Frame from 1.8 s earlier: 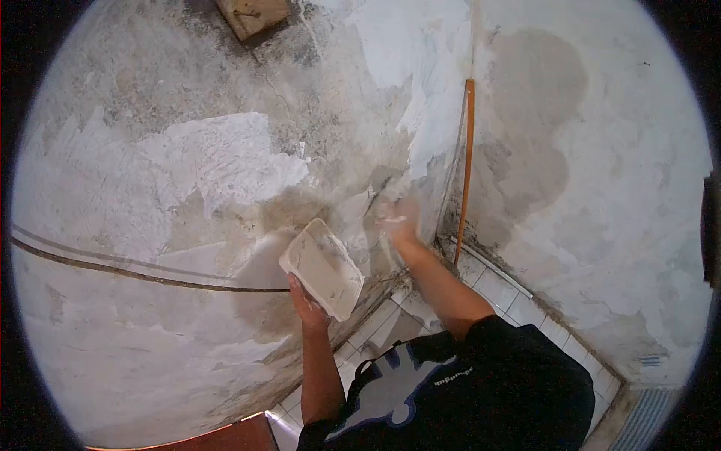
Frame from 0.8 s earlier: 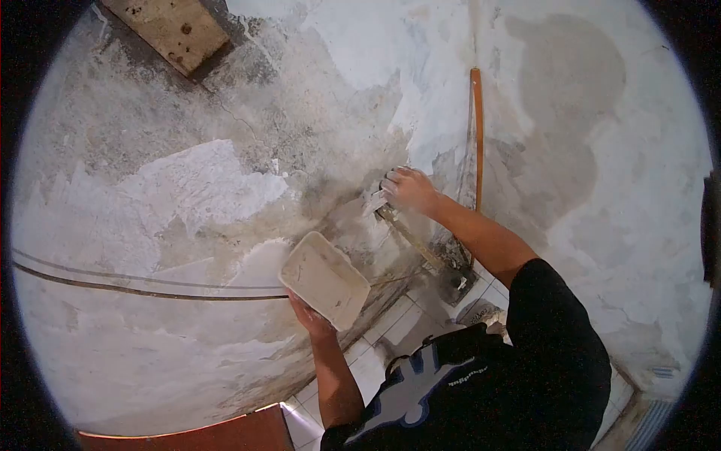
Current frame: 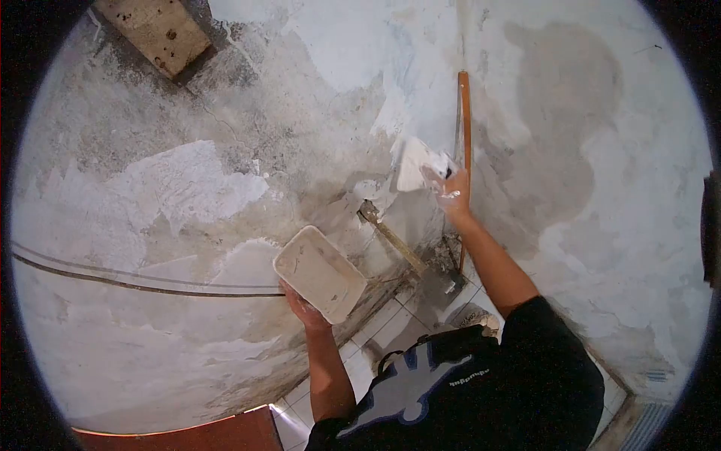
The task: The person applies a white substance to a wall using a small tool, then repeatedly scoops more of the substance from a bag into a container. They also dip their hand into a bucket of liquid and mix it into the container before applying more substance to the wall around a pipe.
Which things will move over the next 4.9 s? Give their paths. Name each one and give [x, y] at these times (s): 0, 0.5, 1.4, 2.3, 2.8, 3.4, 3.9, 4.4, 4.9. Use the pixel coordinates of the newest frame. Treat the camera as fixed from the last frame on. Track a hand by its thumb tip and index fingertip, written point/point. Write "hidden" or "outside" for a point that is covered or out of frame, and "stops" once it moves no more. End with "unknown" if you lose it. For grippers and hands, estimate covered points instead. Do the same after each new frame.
white rectangular plastic container: [320, 274] [319, 281] [329, 288] [345, 295] [346, 288] [362, 254] [400, 227] [424, 213] [440, 218]
plaster-covered scraper: [420, 165] [382, 201] [413, 202] [393, 225] [416, 218] [417, 214] [465, 211] [466, 220] [465, 226]
left hand: [287, 287]/[292, 265] [283, 292]/[293, 267] [293, 305]/[302, 276] [314, 301]/[320, 287] [314, 291]/[325, 275] [324, 258]/[338, 235] [359, 231]/[379, 206] [395, 218]/[399, 191] [411, 221]/[413, 196]
right hand: [427, 170]/[429, 167] [383, 195]/[383, 197] [421, 209]/[428, 197] [394, 229]/[395, 228] [426, 228]/[427, 231] [429, 234]/[429, 230] [479, 234]/[479, 229] [473, 242]/[477, 236] [471, 241]/[472, 237]

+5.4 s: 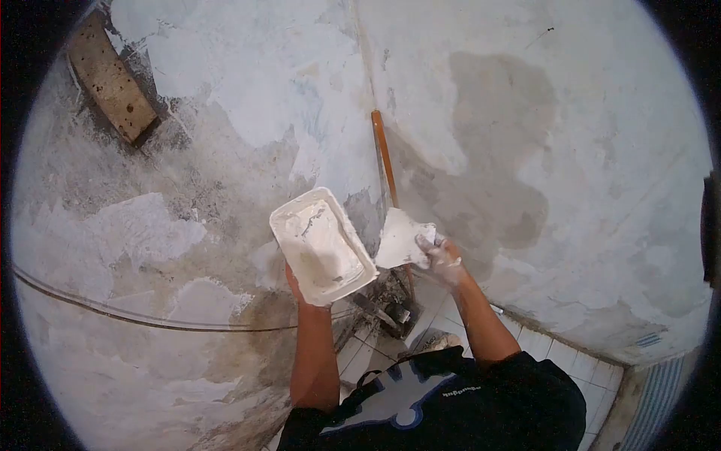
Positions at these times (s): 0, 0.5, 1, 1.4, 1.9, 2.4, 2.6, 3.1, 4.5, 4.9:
white rectangular plastic container: [322, 246] [342, 256] [324, 250] [338, 248] [335, 243] [351, 246] [348, 251] [340, 258] [351, 224] [329, 231]
plaster-covered scraper: [403, 239] [395, 207] [397, 223] [399, 233] [405, 232] [400, 220] [407, 214] [390, 205] [374, 278] [361, 228]
left hand: [292, 242]/[319, 217] [309, 243]/[355, 227] [300, 242]/[339, 220] [307, 248]/[342, 220] [306, 242]/[346, 213] [312, 246]/[335, 226] [308, 252]/[329, 233] [309, 256]/[329, 240] [312, 217]/[337, 201] [285, 235]/[306, 208]
right hand: [415, 241]/[411, 241] [411, 200]/[402, 199] [424, 219]/[412, 216] [418, 234]/[411, 230] [419, 233]/[408, 229] [422, 218]/[413, 216] [427, 208]/[415, 208] [413, 194]/[401, 192] [373, 258]/[379, 263] [377, 226]/[389, 212]

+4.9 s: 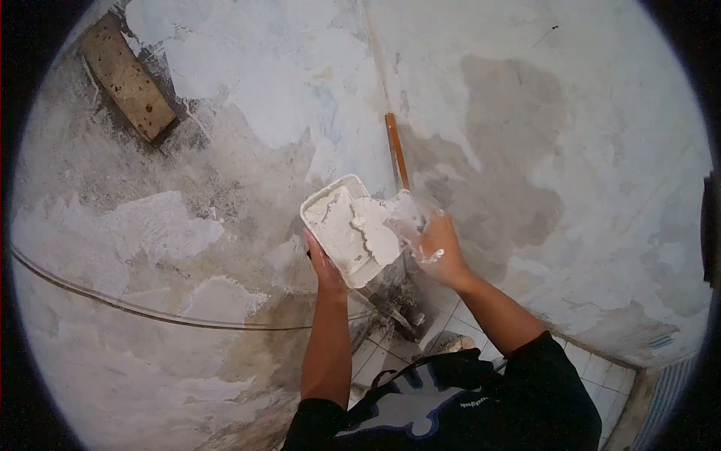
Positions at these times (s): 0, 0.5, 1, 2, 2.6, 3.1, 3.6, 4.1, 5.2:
white rectangular plastic container: [346, 229] [345, 230] [354, 230] [353, 220] [288, 279] [251, 315] [233, 333] [227, 337] [241, 339]
plaster-covered scraper: [379, 225] [372, 234] [374, 236] [418, 242] [367, 247] [320, 280] [295, 282] [311, 266] [326, 274]
left hand: [303, 233]/[323, 207] [306, 228]/[329, 206] [321, 223]/[345, 204] [330, 220]/[327, 211] [275, 293]/[254, 291] [231, 328]/[220, 319] [220, 343]/[206, 324] [210, 341]/[199, 322] [224, 349]/[213, 330]
right hand: [394, 223]/[405, 210] [386, 230]/[390, 226] [383, 234]/[386, 229] [427, 245]/[424, 239] [386, 251]/[382, 245] [326, 302]/[330, 297] [298, 309]/[302, 312] [320, 276]/[327, 281] [319, 281]/[321, 283]

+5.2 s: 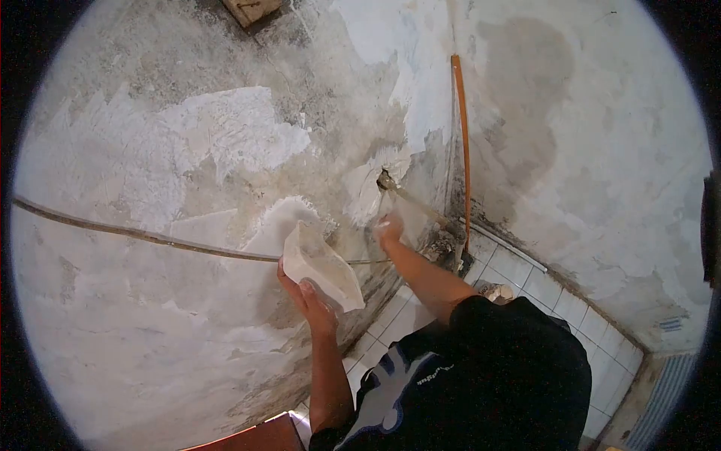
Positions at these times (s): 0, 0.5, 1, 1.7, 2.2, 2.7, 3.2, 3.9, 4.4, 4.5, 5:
white rectangular plastic container: [321, 268] [332, 261] [324, 306] [336, 313] [342, 313] [339, 319] [352, 315] [392, 259] stops
plaster-covered scraper: [384, 209] [407, 222] [398, 210] [397, 234] [374, 249] [391, 220] [369, 247] [453, 184] [439, 187] [438, 185] [434, 182]
left hand: [303, 281]/[284, 261] [313, 266]/[302, 248] [292, 322]/[300, 301] [311, 327]/[316, 305] [317, 320]/[324, 304] [313, 331]/[318, 313] [324, 320]/[336, 302] [363, 264]/[372, 248] [364, 269]/[370, 254] [363, 269]/[369, 254] [367, 265]/[373, 250]
right hand: [376, 216]/[379, 218] [408, 235]/[407, 239] [395, 222]/[402, 224] [393, 238]/[397, 239] [387, 258]/[388, 248] [389, 229]/[394, 227] [376, 257]/[376, 249] [459, 183]/[457, 178] [453, 191]/[446, 182] [445, 186]/[442, 179] [440, 184]/[436, 176]

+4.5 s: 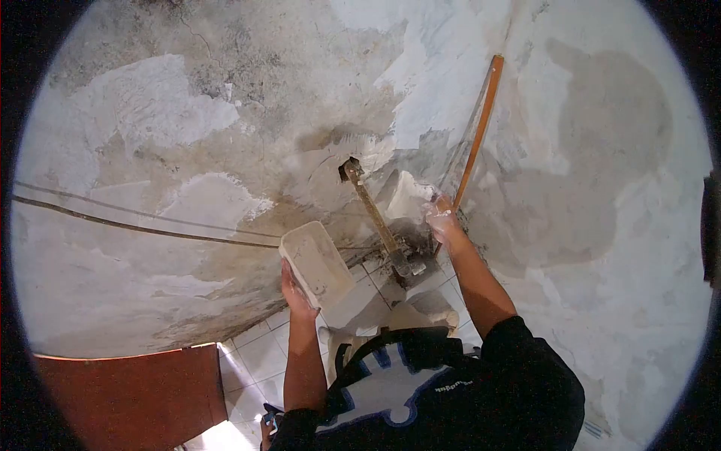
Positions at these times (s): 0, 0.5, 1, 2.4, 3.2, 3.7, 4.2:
white rectangular plastic container: [317, 265] [320, 264] [310, 272] [301, 280] [312, 293] [314, 288] [292, 295]
plaster-covered scraper: [410, 198] [406, 193] [396, 191] [345, 212] [364, 203] [366, 228] [334, 237]
left hand: [283, 264]/[299, 247] [288, 261]/[303, 245] [276, 266]/[299, 253] [281, 272]/[299, 267] [292, 279]/[310, 276] [292, 276]/[306, 271] [269, 286]/[285, 281]
right hand: [417, 203]/[418, 192] [412, 198]/[414, 186] [404, 205]/[409, 188] [340, 227]/[347, 218] [357, 218]/[360, 209] [364, 231]/[365, 225] [345, 256]/[343, 248]

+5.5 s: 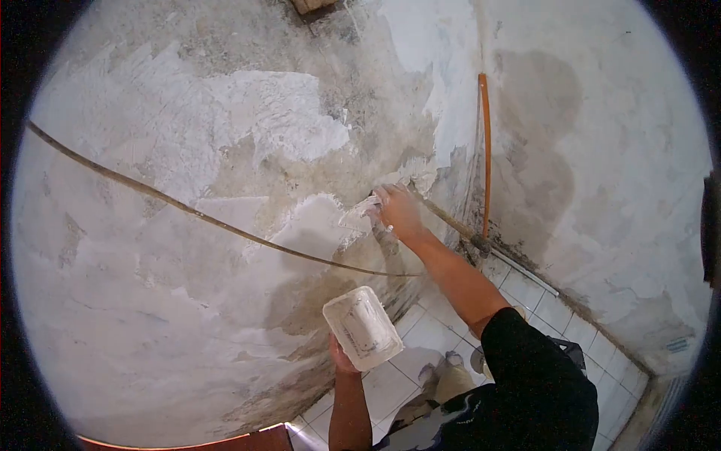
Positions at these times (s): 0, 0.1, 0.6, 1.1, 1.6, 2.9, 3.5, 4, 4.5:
white rectangular plastic container: [363, 328] [361, 328] [341, 328] [357, 300] [358, 270] [341, 260] [401, 273] [462, 328] [472, 311]
plaster-covered scraper: [360, 210] [368, 195] [352, 187] [392, 186] [369, 129] [361, 139] [467, 230] [486, 324] [497, 310]
left hand: [329, 331]/[347, 317] [325, 332]/[343, 316] [305, 338]/[319, 318] [316, 305]/[336, 282] [317, 277]/[334, 254] [296, 265]/[319, 237] [355, 269]/[383, 249] [438, 312]/[460, 307] [455, 293]/[471, 293]
right hand: [369, 211]/[376, 192] [378, 198]/[389, 183] [351, 217]/[350, 202] [401, 200]/[396, 185] [383, 130]/[402, 119] [372, 171]/[366, 159] [487, 238]/[483, 229] [498, 321]/[508, 305] [507, 303]/[514, 295]

